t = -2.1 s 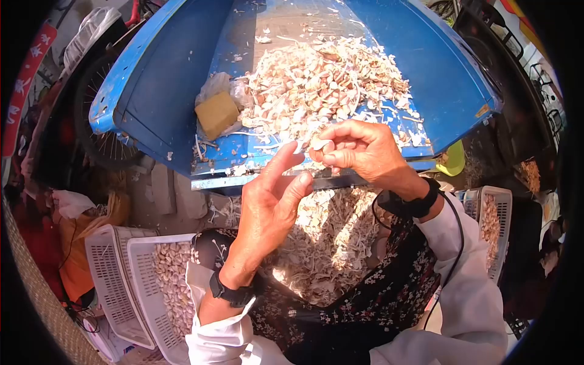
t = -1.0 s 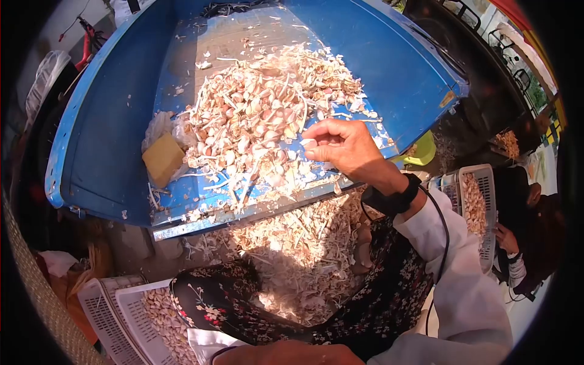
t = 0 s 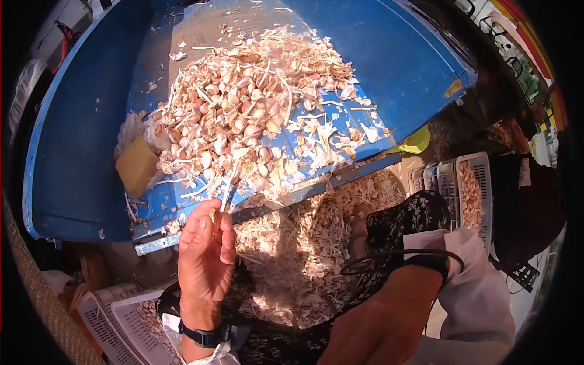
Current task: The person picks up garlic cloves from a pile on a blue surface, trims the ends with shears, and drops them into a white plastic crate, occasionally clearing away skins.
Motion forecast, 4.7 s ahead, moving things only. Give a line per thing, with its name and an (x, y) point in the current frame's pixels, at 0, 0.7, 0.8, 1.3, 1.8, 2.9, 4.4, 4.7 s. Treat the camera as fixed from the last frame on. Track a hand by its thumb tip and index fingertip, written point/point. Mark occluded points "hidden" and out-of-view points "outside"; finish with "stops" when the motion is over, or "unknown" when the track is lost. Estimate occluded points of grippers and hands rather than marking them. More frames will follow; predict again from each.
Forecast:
black-handled metal shears: (453, 42) (453, 42) (453, 42) (453, 42) (452, 31) (280, 223) (263, 142) (245, 193)
garlic clove: (283, 203) (253, 255) (245, 255) hidden hidden hidden hidden hidden
garlic clove: hidden hidden hidden (252, 188) (272, 216) (219, 219) (242, 221) (246, 225)
left hand: (201, 216)/(213, 200) (228, 215)/(251, 241) (227, 214)/(241, 243) (234, 187)/(261, 187) (266, 219)/(279, 195) (218, 222)/(218, 203) (253, 203)/(260, 204) (264, 209)/(267, 206)
right hand: (332, 341)/(313, 338) (272, 165)/(258, 153) (271, 159)/(260, 147) (271, 195)/(260, 180) (471, 47)/(459, 24) (276, 256)/(305, 235) (269, 161)/(279, 152) (267, 206)/(262, 187)

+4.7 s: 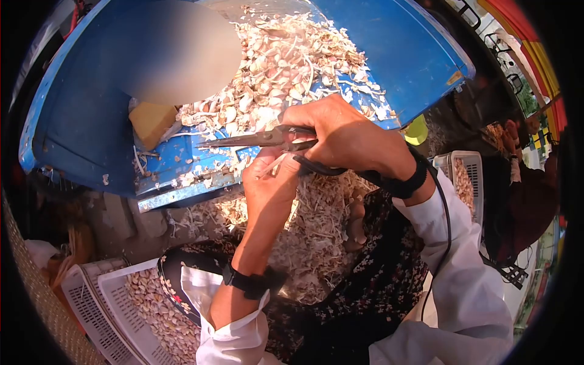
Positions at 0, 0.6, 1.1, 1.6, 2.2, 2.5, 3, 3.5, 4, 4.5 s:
black-handled metal shears: (276, 139) (295, 135) (288, 76) (260, 90) (283, 85) (273, 105) (276, 106) (263, 119) (311, 133) (312, 109)
garlic clove: hidden hidden hidden hidden (271, 124) (266, 119) (265, 125) (259, 140) (255, 143) (263, 146)
left hand: (298, 151)/(297, 152) (204, 154)/(216, 159) (238, 144)/(251, 141) (263, 143)/(265, 142) (272, 124)/(274, 121) (274, 121)/(283, 128) (262, 120)/(275, 126) (239, 127)/(250, 124) (259, 148)/(268, 147) (271, 149)/(278, 142)
right hand: (300, 149)/(297, 130) (311, 152)/(318, 139) (281, 95)/(290, 95) (275, 97)/(275, 92) (277, 125)/(282, 112) (280, 126)/(287, 113) (280, 124)/(286, 121) (266, 146)/(279, 119) (326, 159)/(346, 128) (304, 144)/(315, 133)

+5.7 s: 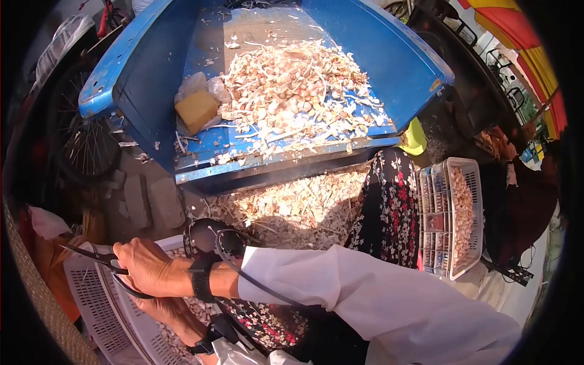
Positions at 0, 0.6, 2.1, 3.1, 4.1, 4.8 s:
black-handled metal shears: (106, 260) (288, 95) (309, 90) (296, 116) (294, 74) (297, 94)
garlic clove: hidden hidden (305, 108) (264, 103) (279, 104) (281, 110)
left hand: (140, 276)/(132, 254) (163, 294)/(151, 278) (296, 116)/(293, 101) (260, 101)/(258, 95) (282, 108)/(276, 104) (278, 104)/(284, 106)
right hand: (127, 272)/(129, 259) (290, 112)/(296, 104) (310, 106)/(314, 106) (294, 128)/(313, 119) (284, 95)/(291, 99) (288, 106)/(299, 100)

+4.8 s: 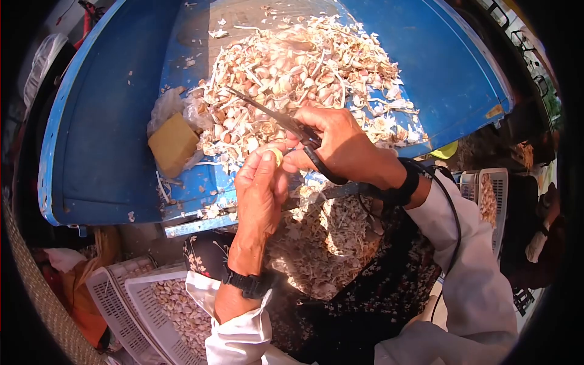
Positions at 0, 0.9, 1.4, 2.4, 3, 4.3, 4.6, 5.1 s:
black-handled metal shears: (299, 130) (261, 114) (256, 112) (221, 131) (212, 143) (267, 131) (237, 153) (271, 124)
garlic clove: (276, 157) (227, 181) hidden hidden hidden hidden hidden hidden
garlic clove: hidden hidden hidden hidden (215, 160) (203, 167) (213, 201) hidden
left hand: (270, 150)/(282, 142) (211, 175)/(222, 165) (246, 161)/(247, 149) (203, 170)/(212, 169) (216, 162)/(226, 170) (210, 175)/(212, 158) (187, 170)/(211, 184) (261, 163)/(254, 164)
right hand: (285, 158)/(303, 137) (252, 147)/(271, 135) (247, 148)/(253, 141) (234, 141)/(243, 135) (222, 160)/(231, 146) (263, 166)/(283, 163) (259, 156)/(260, 149) (272, 146)/(277, 138)

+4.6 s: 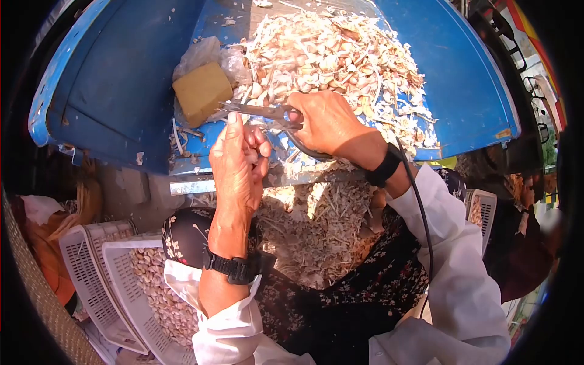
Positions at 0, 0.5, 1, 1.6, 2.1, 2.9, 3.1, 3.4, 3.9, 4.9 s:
black-handled metal shears: (277, 114) (327, 91) (327, 98) (340, 124) (329, 96) (306, 89) (312, 87) (356, 73) (305, 92) (279, 91)
garlic clove: hidden hidden (303, 113) (290, 104) (305, 123) hidden hidden hidden hidden hidden
left hand: (229, 113)/(251, 136) (297, 130)/(288, 130) (310, 117)/(313, 121) (295, 113)/(299, 110) (312, 125)/(301, 97) (273, 108)/(283, 115) (301, 112)/(305, 114) (296, 117)/(300, 102) (273, 111)/(284, 113) (235, 112)/(259, 111)
right hand: (300, 122)/(303, 115) (324, 112)/(329, 106) (313, 113)/(324, 106) (340, 136)/(363, 127) (314, 119)/(323, 110) (308, 107)/(322, 101) (307, 110)/(323, 99) (333, 100)/(339, 95) (323, 105)/(323, 103) (300, 100)/(300, 94)

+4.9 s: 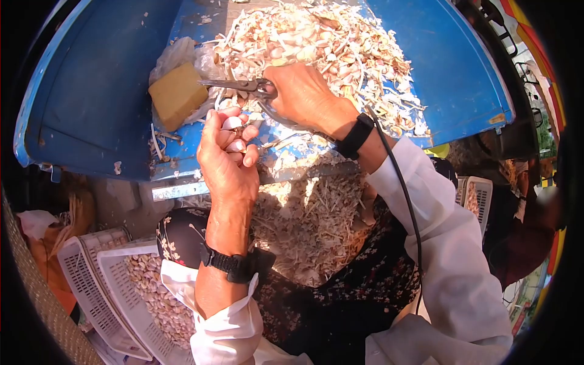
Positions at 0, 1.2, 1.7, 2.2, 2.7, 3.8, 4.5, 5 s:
black-handled metal shears: (255, 87) (313, 86) (333, 116) (347, 105) (294, 116) (298, 87) (388, 53) (502, 222)
garlic clove: hidden (289, 118) (269, 120) (244, 126) hidden hidden hidden hidden
garlic clove with loose skin: hidden hidden hidden hidden hidden hidden (363, 85) (479, 227)
left hand: (207, 112)/(232, 110) (293, 120)/(295, 110) (285, 122)/(281, 114) (265, 121)/(262, 109) (130, 263)/(123, 252) (292, 105)/(296, 109) (294, 108)/(298, 111) (331, 159)/(322, 176)
right hand: (278, 94)/(277, 88) (297, 122)/(304, 109) (339, 140)/(357, 112) (336, 122)/(351, 119) (308, 123)/(316, 117) (315, 99)/(319, 85) (371, 83)/(372, 74) (485, 221)/(487, 222)

